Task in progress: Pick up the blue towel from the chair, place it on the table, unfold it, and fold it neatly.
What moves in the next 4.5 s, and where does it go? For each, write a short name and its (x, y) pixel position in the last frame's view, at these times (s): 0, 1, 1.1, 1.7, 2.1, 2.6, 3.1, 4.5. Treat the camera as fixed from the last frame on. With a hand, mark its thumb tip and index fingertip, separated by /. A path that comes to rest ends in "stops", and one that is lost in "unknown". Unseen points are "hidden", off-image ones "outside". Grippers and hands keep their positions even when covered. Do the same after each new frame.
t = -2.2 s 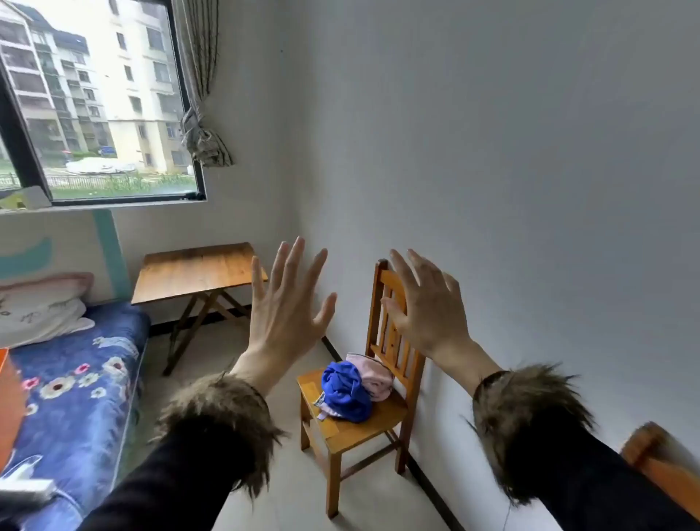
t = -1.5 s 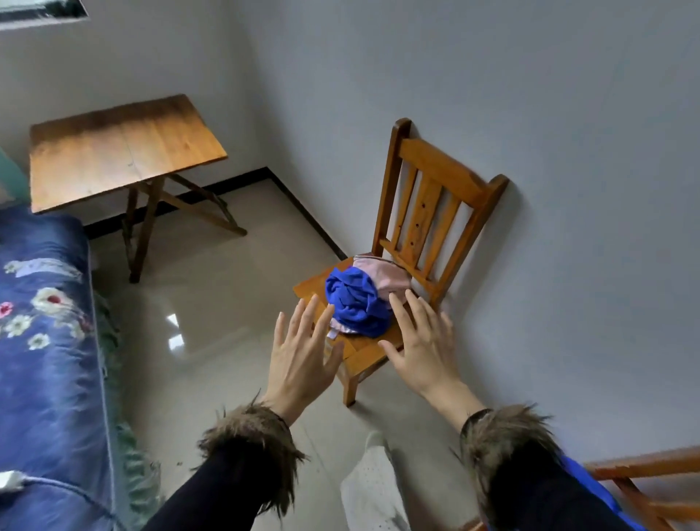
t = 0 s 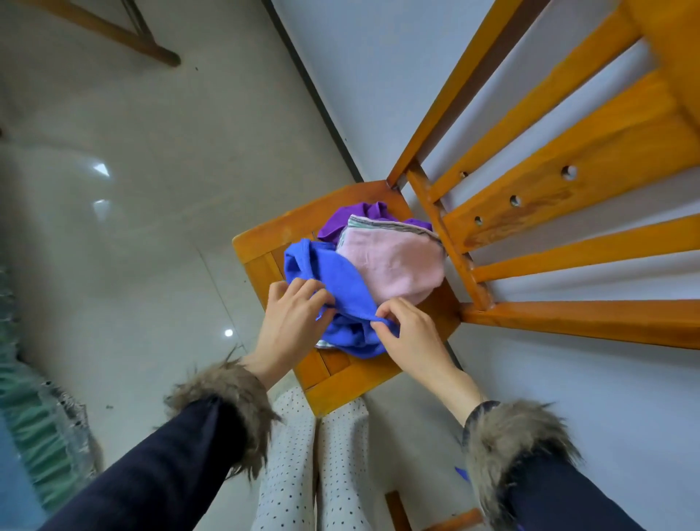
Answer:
blue towel: (341, 298) outside hidden hidden hidden hidden outside outside

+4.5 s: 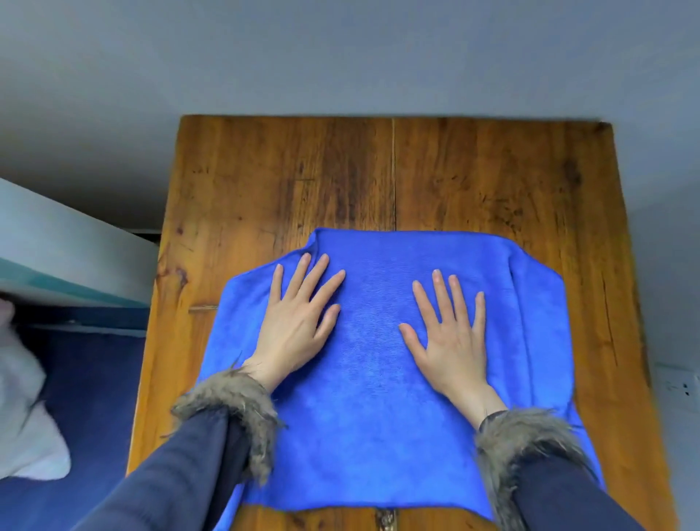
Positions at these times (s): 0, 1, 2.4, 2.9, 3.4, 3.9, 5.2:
blue towel: (381, 372) (364, 376) (335, 368) (343, 365) (373, 364) (397, 363) (416, 368)
left hand: (334, 302)/(338, 271) (187, 260)/(174, 263) (304, 336)/(305, 296) (443, 373)/(438, 337) (443, 368)/(433, 333) (490, 347)/(489, 310) (559, 263)/(562, 276)
right hand: (406, 325)/(418, 287) (321, 334)/(339, 299) (348, 336)/(356, 301) (528, 372)/(539, 337) (602, 309)/(609, 290) (654, 295)/(659, 292) (641, 412)/(663, 414)

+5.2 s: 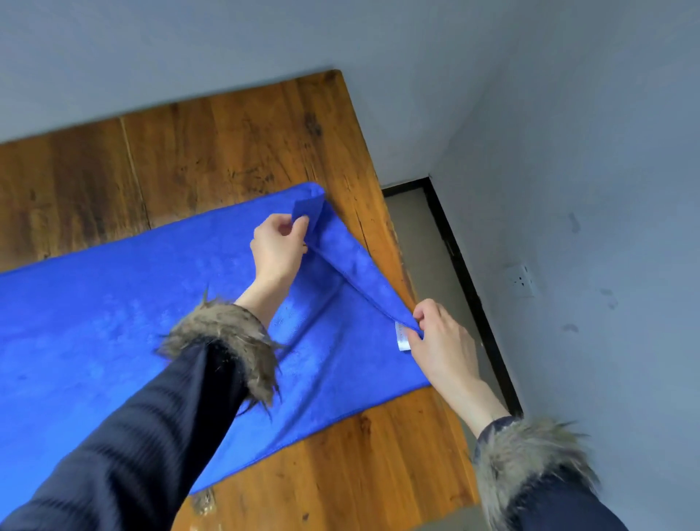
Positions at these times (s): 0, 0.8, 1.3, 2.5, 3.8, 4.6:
blue towel: (153, 361) (58, 395) (56, 401) (104, 385) (223, 385) (197, 377)
left hand: (300, 217)/(300, 229) outside (28, 422)/(28, 423) (106, 429)/(92, 435) (127, 439)/(129, 437) outside
right hand: (407, 324)/(416, 320) (70, 426)/(74, 429) (32, 319)/(46, 310) (139, 309)/(138, 266) (309, 289)/(304, 284) (189, 182)/(196, 184)

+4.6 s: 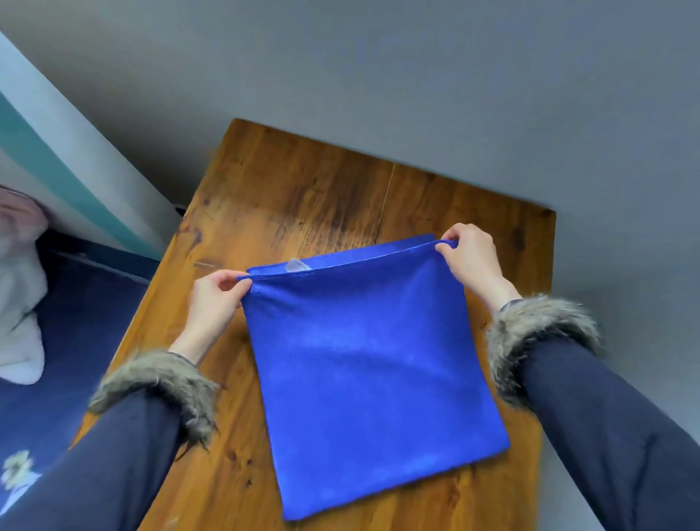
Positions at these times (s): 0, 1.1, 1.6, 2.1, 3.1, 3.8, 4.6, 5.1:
blue towel: (370, 372) (366, 366) (360, 359) (308, 379) (345, 380) (386, 163) (332, 421) (339, 375)
left hand: (248, 280)/(252, 277) (255, 281)/(254, 281) (203, 267)/(214, 269) (59, 175)/(61, 180) (36, 120)/(19, 115) outside (197, 384)/(198, 389) (244, 296)/(247, 295)
right hand: (442, 240)/(442, 242) (435, 250)/(435, 251) (509, 250)/(516, 250) (669, 291)/outside outside outside (474, 447)/(470, 451) (461, 347)/(460, 349)

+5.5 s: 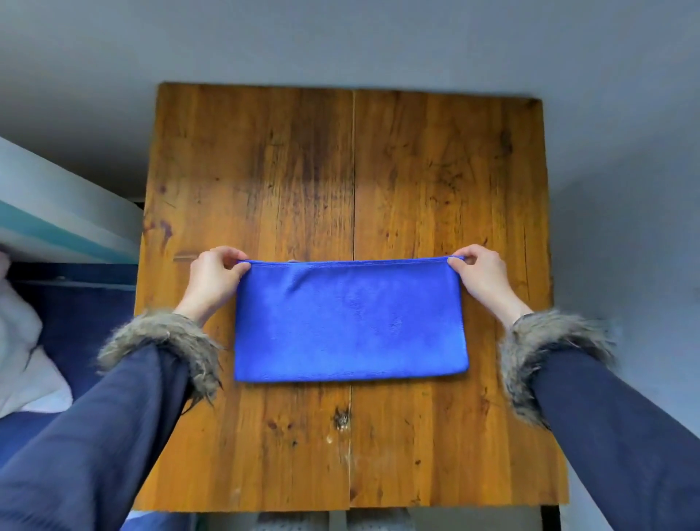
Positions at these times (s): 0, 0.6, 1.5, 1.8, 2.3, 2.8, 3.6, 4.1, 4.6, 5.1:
blue towel: (350, 320) (351, 317) (355, 316) (355, 316) (355, 318) (355, 323) (407, 315) (421, 319) stops
left hand: (243, 264)/(246, 260) (319, 297)/(318, 267) (246, 331)/(233, 299) (239, 326)/(231, 319) (245, 320)/(242, 319) (246, 328)/(243, 317) (443, 308)/(441, 293) (437, 312)/(446, 302) (398, 312)/(372, 276) (408, 316)/(393, 277)
right hand: (452, 258)/(449, 259) (393, 297)/(398, 267) (334, 329)/(340, 296) (327, 329)/(336, 296) (328, 328)/(337, 296) (328, 331)/(333, 292) (458, 340)/(449, 327) (462, 322)/(455, 326) (434, 305)/(457, 314) (456, 311)/(462, 327)

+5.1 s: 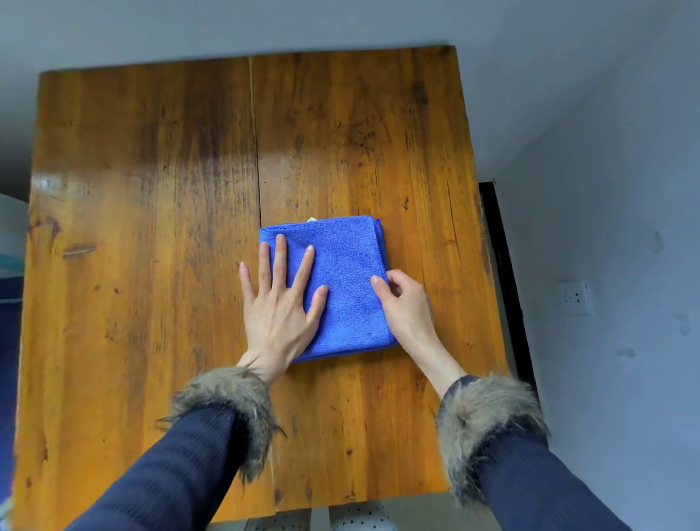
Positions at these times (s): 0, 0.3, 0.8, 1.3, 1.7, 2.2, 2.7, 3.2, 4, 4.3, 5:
blue towel: (328, 287) (334, 287) (331, 286) (332, 287) (332, 287) (332, 287) (332, 289) (279, 329) hidden hidden outside
left hand: (322, 289)/(305, 249) (326, 288)/(316, 250) (344, 291)/(327, 262) (329, 268)/(327, 233) (325, 268)/(324, 233) (252, 279)/(246, 268) (287, 288)/(283, 288) (224, 349)/(223, 346) unknown
right hand: (374, 277)/(381, 294) (385, 279)/(383, 282) (376, 270)/(385, 266) (365, 257)/(369, 225) (358, 257)/(365, 223) (395, 264)/(404, 263) (367, 268)/(373, 279) (323, 290)/(320, 285) outside unknown

